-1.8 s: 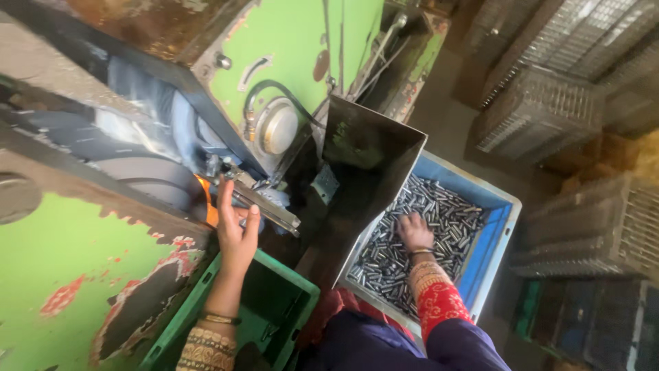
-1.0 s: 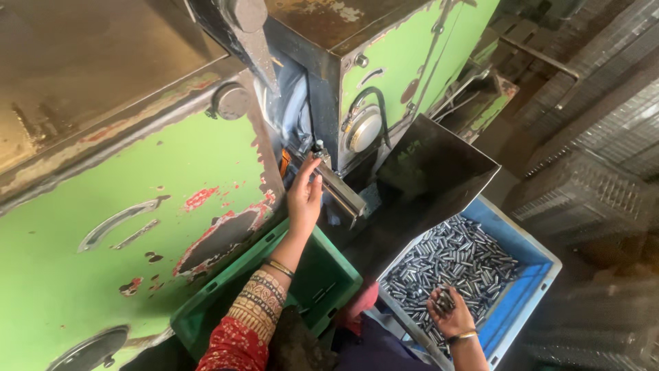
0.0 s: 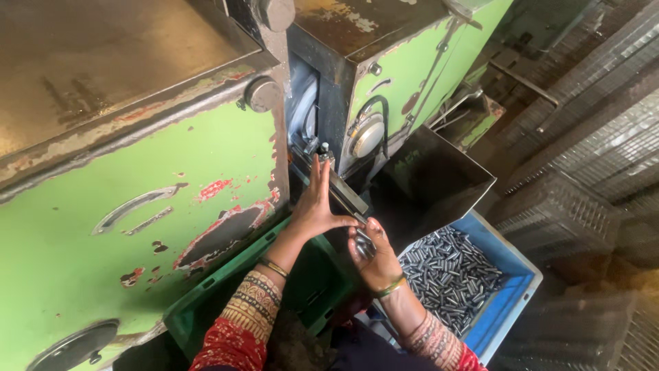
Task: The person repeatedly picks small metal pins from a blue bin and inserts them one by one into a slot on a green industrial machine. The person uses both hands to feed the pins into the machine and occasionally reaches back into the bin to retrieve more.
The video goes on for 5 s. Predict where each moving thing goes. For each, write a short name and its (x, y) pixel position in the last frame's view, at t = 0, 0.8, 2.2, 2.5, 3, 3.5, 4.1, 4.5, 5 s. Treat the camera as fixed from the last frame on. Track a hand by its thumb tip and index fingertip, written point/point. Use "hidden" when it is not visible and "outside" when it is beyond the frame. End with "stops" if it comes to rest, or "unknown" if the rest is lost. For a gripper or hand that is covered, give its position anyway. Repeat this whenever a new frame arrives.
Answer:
handful of small metal pins: (364, 243) (363, 239) (366, 241) (377, 248) (369, 245) (366, 245) (368, 258) (362, 252) (373, 249)
left hand: (357, 224)/(322, 156) (358, 220)/(322, 157) (358, 227)/(330, 162) (355, 213)/(330, 161) (346, 199)/(330, 161) (358, 226)/(329, 160) (352, 207)/(330, 163) (350, 202)/(330, 163) (355, 210)/(331, 163)
right hand: (374, 225)/(370, 221) (367, 228)/(363, 215) (374, 221)/(368, 225) (394, 234)/(379, 229) (380, 236)/(370, 220) (374, 225)/(367, 218) (378, 238)/(362, 234) (373, 225)/(357, 233) (381, 234)/(386, 225)

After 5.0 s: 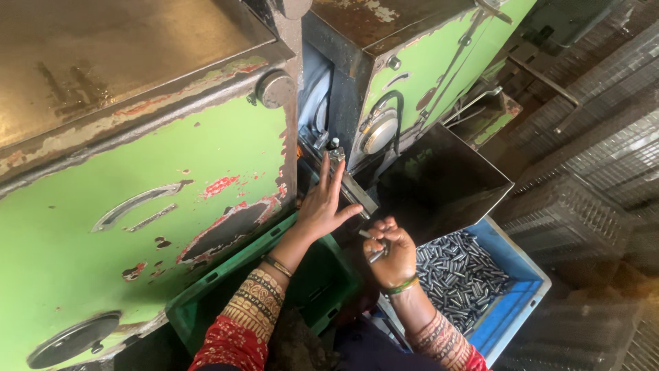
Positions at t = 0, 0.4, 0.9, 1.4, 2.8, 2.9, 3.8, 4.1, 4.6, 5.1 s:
handful of small metal pins: (378, 248) (379, 240) (387, 240) (368, 258) (373, 254) (369, 251) (369, 247) (363, 246) (371, 254) (366, 246)
left hand: (362, 208)/(340, 158) (355, 197)/(340, 160) (363, 211)/(340, 159) (356, 198)/(341, 162) (357, 201)/(341, 160) (363, 213)/(340, 161) (359, 204)/(340, 159) (363, 210)/(339, 158) (354, 196)/(340, 161) (363, 212)/(340, 160)
right hand: (387, 234)/(393, 225) (381, 228)/(396, 215) (398, 221)/(395, 221) (380, 232)/(367, 240) (378, 230)/(371, 222) (374, 224)/(372, 222) (376, 221)/(372, 222) (370, 233)/(365, 233) (374, 238)/(369, 228) (370, 247)/(364, 228)

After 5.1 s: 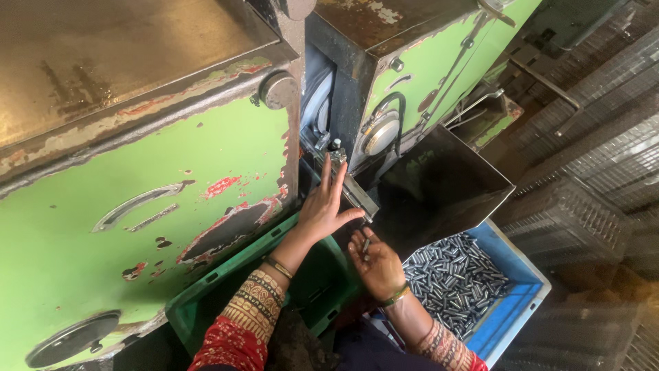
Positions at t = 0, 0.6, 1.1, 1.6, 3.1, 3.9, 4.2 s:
handful of small metal pins: (366, 247) (372, 256) (374, 232) (366, 233) hidden hidden hidden
left hand: (363, 213)/(341, 161) (355, 198)/(341, 164) (365, 221)/(341, 160) (358, 202)/(342, 162) (323, 204)/(307, 158) (319, 193)/(308, 160) (321, 189)/(314, 162)
right hand: (370, 249)/(364, 230) (378, 235)/(370, 230) (384, 223)/(376, 228) (375, 241)/(368, 229) (389, 300)/(421, 274) (388, 305)/(401, 276) (387, 300)/(402, 272)

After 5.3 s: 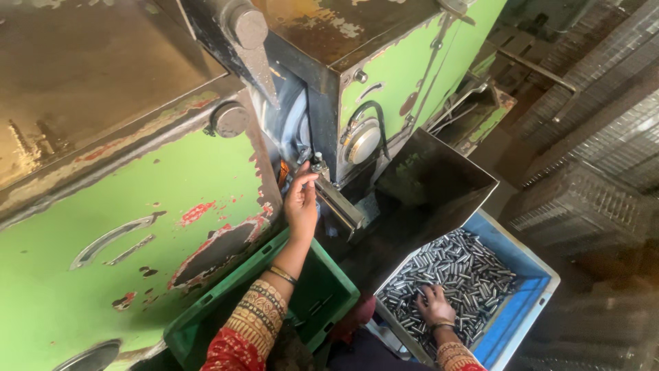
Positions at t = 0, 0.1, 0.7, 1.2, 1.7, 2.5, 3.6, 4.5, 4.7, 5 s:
handful of small metal pins: hidden hidden (458, 290) (449, 295) (369, 252) (374, 254) (366, 254) (372, 256) (368, 260) (370, 255)
left hand: (313, 182)/(316, 176) (312, 181)/(315, 175) (320, 189)/(316, 176) (332, 195)/(310, 167) (356, 220)/(317, 162) (357, 217)/(321, 165) (364, 229)/(327, 165) (360, 223)/(326, 165) (359, 223)/(326, 166) (362, 231)/(327, 165)
right hand: (410, 284)/(417, 273) (410, 283)/(415, 273) (473, 259)/(459, 257) (459, 281)/(450, 272) (372, 233)/(364, 227) (381, 236)/(373, 228) (377, 227)/(366, 229) (381, 233)/(370, 228) (376, 244)/(365, 236) (379, 232)/(369, 230)

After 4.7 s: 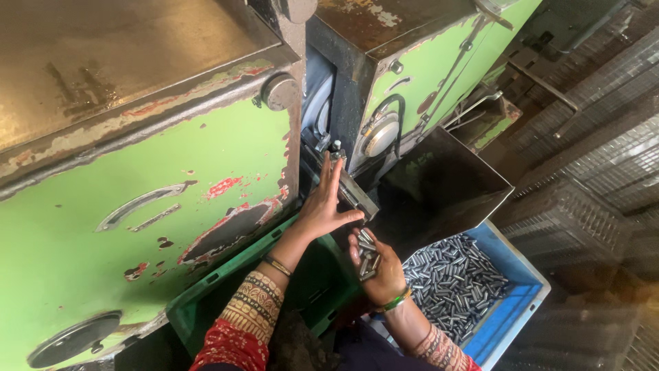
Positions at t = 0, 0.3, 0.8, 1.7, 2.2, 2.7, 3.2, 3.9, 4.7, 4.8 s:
handful of small metal pins: (367, 255) (370, 250) (368, 259) (368, 259) (372, 256) (376, 255) (377, 247) (394, 239) (392, 223) (392, 224)
left hand: (363, 217)/(336, 156) (365, 225)/(337, 155) (361, 206)/(338, 157) (364, 212)/(339, 157) (361, 204)/(340, 157) (366, 214)/(341, 158) (362, 207)/(342, 160) (377, 204)/(355, 152) (380, 210)/(356, 148) (379, 211)/(355, 149)
right hand: (376, 239)/(366, 230) (381, 228)/(371, 225) (377, 245)/(364, 233) (373, 237)/(365, 234) (382, 229)/(373, 224) (387, 232)/(384, 234) (386, 230)/(390, 222) (401, 222)/(396, 215) (396, 208)/(412, 204) (396, 209)/(412, 204)

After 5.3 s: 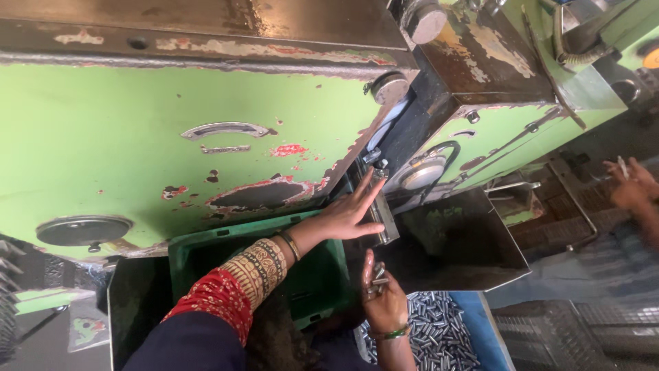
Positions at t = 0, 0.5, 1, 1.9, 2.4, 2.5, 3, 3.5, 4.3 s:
handful of small metal pins: (377, 281) (376, 275) (368, 275) (365, 276) (370, 269) (368, 269) (367, 272) (359, 269) (360, 265)
left hand: (381, 231)/(382, 178) (380, 226)/(381, 179) (379, 230)/(377, 180) (378, 233)/(376, 181) (377, 235)/(375, 180) (376, 242)/(374, 181) (372, 226)/(373, 182) (363, 244)/(364, 182) (364, 223)/(365, 181)
right hand: (385, 270)/(380, 256) (389, 256)/(386, 250) (383, 271)/(372, 254) (377, 274)/(371, 259) (381, 255)/(376, 253) (380, 257)/(375, 257) (379, 271)/(372, 258) (369, 261)/(366, 255) (370, 260)/(368, 255)

